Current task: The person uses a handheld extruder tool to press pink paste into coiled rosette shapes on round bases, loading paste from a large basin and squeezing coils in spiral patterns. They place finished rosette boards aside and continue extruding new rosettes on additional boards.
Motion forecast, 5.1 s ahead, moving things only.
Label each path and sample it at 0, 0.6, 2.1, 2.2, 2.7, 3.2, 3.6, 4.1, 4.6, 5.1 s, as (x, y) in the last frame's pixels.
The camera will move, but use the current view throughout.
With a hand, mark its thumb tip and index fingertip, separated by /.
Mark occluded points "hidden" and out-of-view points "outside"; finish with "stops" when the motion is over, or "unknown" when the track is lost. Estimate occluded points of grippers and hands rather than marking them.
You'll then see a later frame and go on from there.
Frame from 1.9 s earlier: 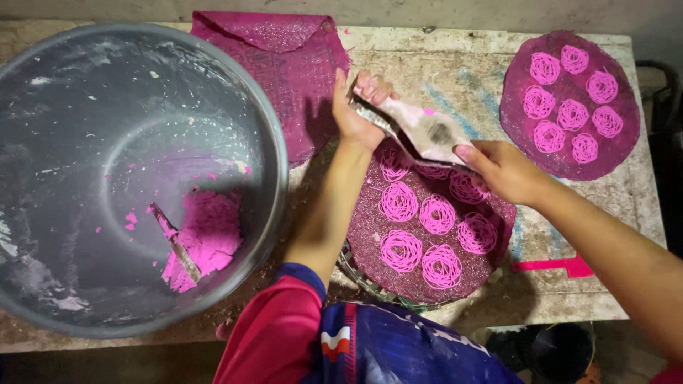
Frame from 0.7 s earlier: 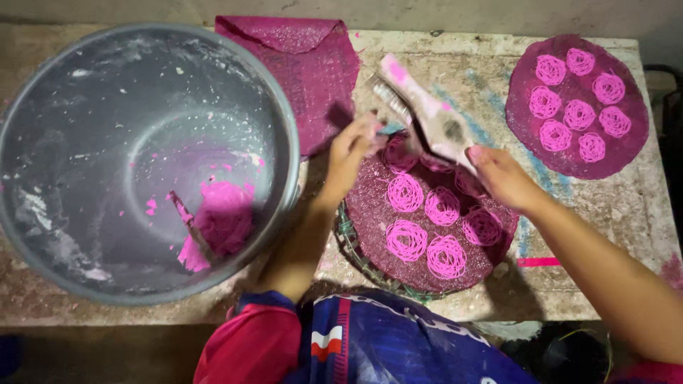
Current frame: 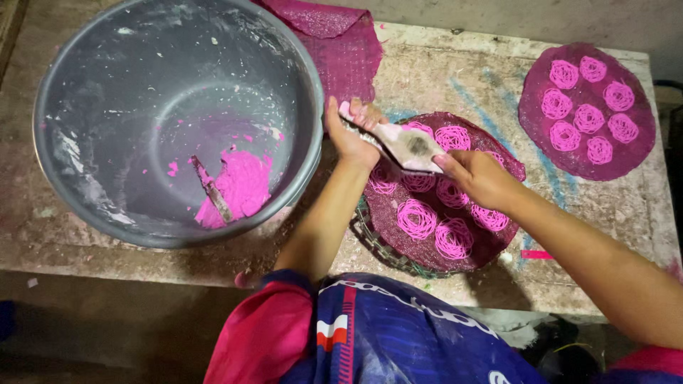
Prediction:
wooden hand-press extruder: (408, 147) (407, 132) (611, 283) (615, 284) (618, 284) (417, 301) (229, 331) (221, 194) (115, 156) (105, 171)
round magenta mesh sheet: (344, 66) (344, 66) (370, 76) (399, 95) (448, 184) (452, 178) stops
narrow scraping knife: (211, 190) (211, 190) (211, 190) (211, 190) (211, 190) (211, 190) (211, 190) (211, 190) (224, 182) hidden
left hand: (328, 94)/(350, 115) (330, 83)/(358, 95) (388, 96)/(390, 91) (421, 122)/(425, 117) (473, 262)/(478, 256) (448, 314)/(456, 282) (244, 307)/(255, 292) (167, 222)/(188, 226) (136, 168)/(126, 157) (133, 184)/(116, 158)
right hand: (436, 158)/(443, 174) (439, 146)/(450, 160) (603, 330)/(558, 306) (603, 326)/(558, 301) (600, 327)/(559, 301) (471, 340)/(483, 301) (293, 352)/(316, 319) (280, 176)/(263, 169) (251, 198)/(253, 190) (263, 161)/(266, 151)

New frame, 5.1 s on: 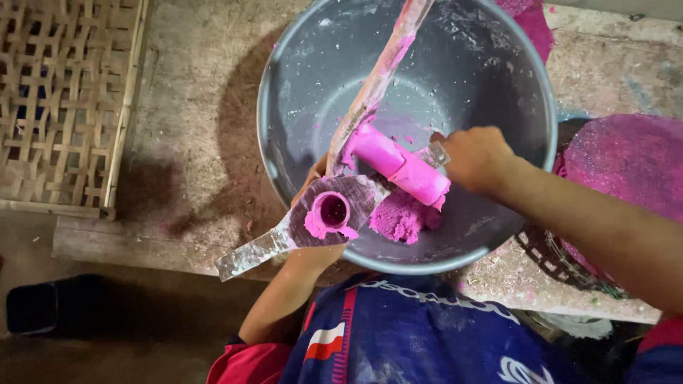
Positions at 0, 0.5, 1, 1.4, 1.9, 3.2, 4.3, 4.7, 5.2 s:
wooden hand-press extruder: (341, 187) (342, 189) (340, 190) (331, 178) (327, 141) (360, 104) (382, 134) (376, 137) (314, 86)
narrow scraping knife: hidden hidden hidden hidden (454, 165) (409, 124) (398, 166) (406, 159) (406, 197)
left hand: (370, 201)/(355, 174) (371, 208)/(342, 163) (369, 197)/(342, 158) (360, 188)/(342, 164) (349, 152)/(336, 131) (369, 126)/(346, 69) (395, 172)/(391, 112) (382, 160)/(371, 94) (335, 142)/(332, 125)
right hand: (440, 164)/(435, 152) (439, 164)/(437, 160) (427, 224)/(413, 206) (395, 170)/(390, 161) (494, 171)/(476, 158) (438, 170)/(434, 142) (447, 195)/(442, 181) (486, 199)/(467, 170) (454, 193)/(445, 163)

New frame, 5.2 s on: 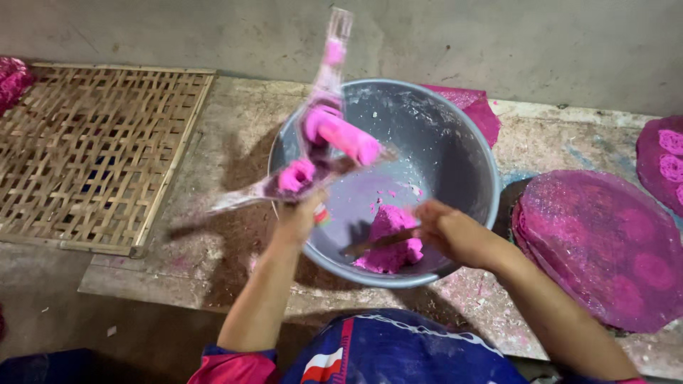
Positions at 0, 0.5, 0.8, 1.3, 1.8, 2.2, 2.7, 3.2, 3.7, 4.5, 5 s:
wooden hand-press extruder: (312, 155) (496, 262) (555, 310) outside outside outside (678, 278) outside outside outside (675, 304)
pink paste rosette: hidden hidden hidden hidden hidden hidden (601, 280) (601, 280) (601, 280) (550, 225) hidden
left hand: (327, 195)/(325, 183) (465, 282)/(475, 263) (529, 308)/(528, 290) (630, 279)/(673, 230) (627, 238)/outside (622, 206)/(652, 191) (579, 193)/(599, 196) (593, 186)/(614, 189) (587, 253)/(578, 249) (526, 227)/(535, 217) (614, 210)/(677, 212)
right hand: (419, 227)/(410, 204) (603, 254)/(577, 198) (600, 330)/(644, 295) outside/(673, 317) outside outside outside outside outside outside outside/(655, 348)

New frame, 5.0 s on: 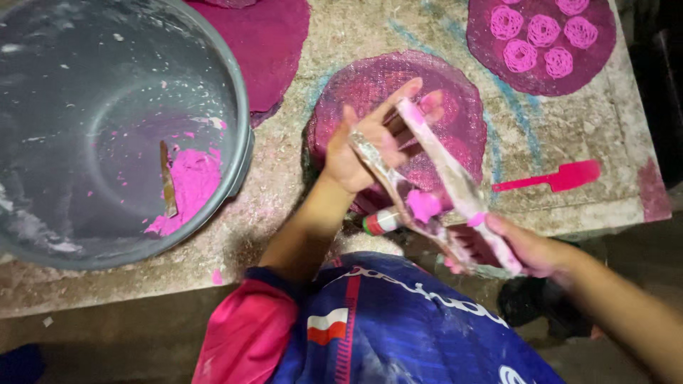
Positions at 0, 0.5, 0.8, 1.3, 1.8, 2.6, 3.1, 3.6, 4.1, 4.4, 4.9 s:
wooden hand-press extruder: (435, 192) (435, 169) (438, 155) (446, 153) (462, 150) (406, 115) (404, 102) (414, 100) (368, 77) (368, 79) (369, 65)
left hand: (344, 106)/(410, 92) (352, 95)/(370, 101) (354, 82)/(373, 90) (371, 83)/(400, 97) (375, 147)/(374, 133) (301, 58)/(325, 75) (307, 44)/(333, 56) (353, 100)/(372, 129) (255, 19)/(288, 35) (266, 36)/(290, 53) (272, 27)/(295, 40)
right hand: (492, 210)/(452, 227) (475, 196)/(469, 222) (476, 186)/(471, 208) (482, 178)/(471, 192) (493, 176)/(475, 190) (439, 136)/(448, 165) (445, 125)/(452, 140) (446, 123)/(441, 132) (410, 92)/(415, 119) (399, 86)/(411, 106) (405, 75)/(417, 87)

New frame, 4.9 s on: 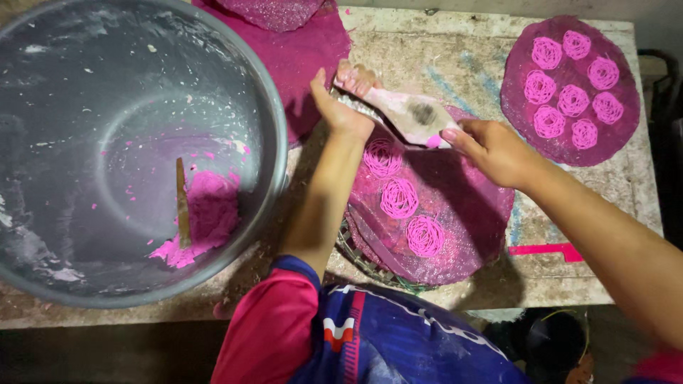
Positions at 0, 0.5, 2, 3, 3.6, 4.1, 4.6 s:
wooden hand-press extruder: (411, 117) (420, 102) (460, 91) (479, 84) (174, 279) (109, 188) (51, 187)
left hand: (318, 64)/(340, 81) (359, 95)/(378, 101) (383, 26)/(403, 45) (435, 145)/(453, 103) (139, 206)/(159, 201) (86, 232)/(119, 212) (80, 207)/(55, 172)
right hand: (446, 135)/(453, 144) (454, 126)/(460, 144) (496, 111)/(500, 131) (503, 171)/(518, 164) outside/(242, 360) (156, 189)/(120, 162) (237, 193)/(242, 192)

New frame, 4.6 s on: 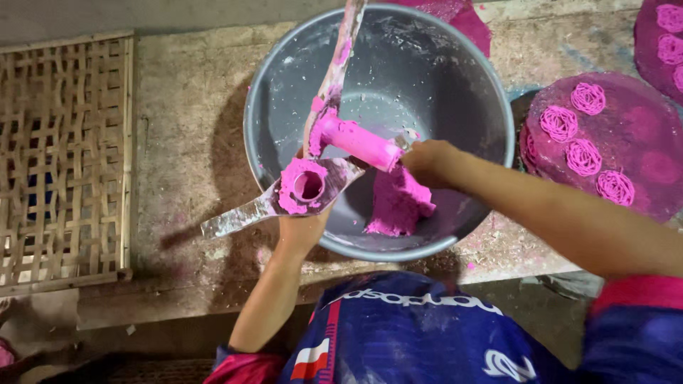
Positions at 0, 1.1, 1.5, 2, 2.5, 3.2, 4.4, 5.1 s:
wooden hand-press extruder: (317, 171) (360, 179) (363, 172) (355, 161) (351, 137) (378, 104) (546, 273) outside
narrow scraping knife: hidden (427, 188) (401, 198) (392, 185) (423, 168) (406, 142) (414, 181) (414, 181)
left hand: (338, 186)/(321, 158) (358, 187)/(360, 141) (369, 194)/(367, 155) (367, 172)/(369, 129) (367, 147)/(367, 112) (388, 116)/(353, 43) (558, 280)/(543, 235) outside
right hand: (414, 175)/(412, 176) (472, 194)/(477, 201) (445, 212)/(428, 196) (447, 210)/(436, 192) (470, 199)/(461, 170) (428, 179)/(423, 152) (613, 322)/(607, 293) outside

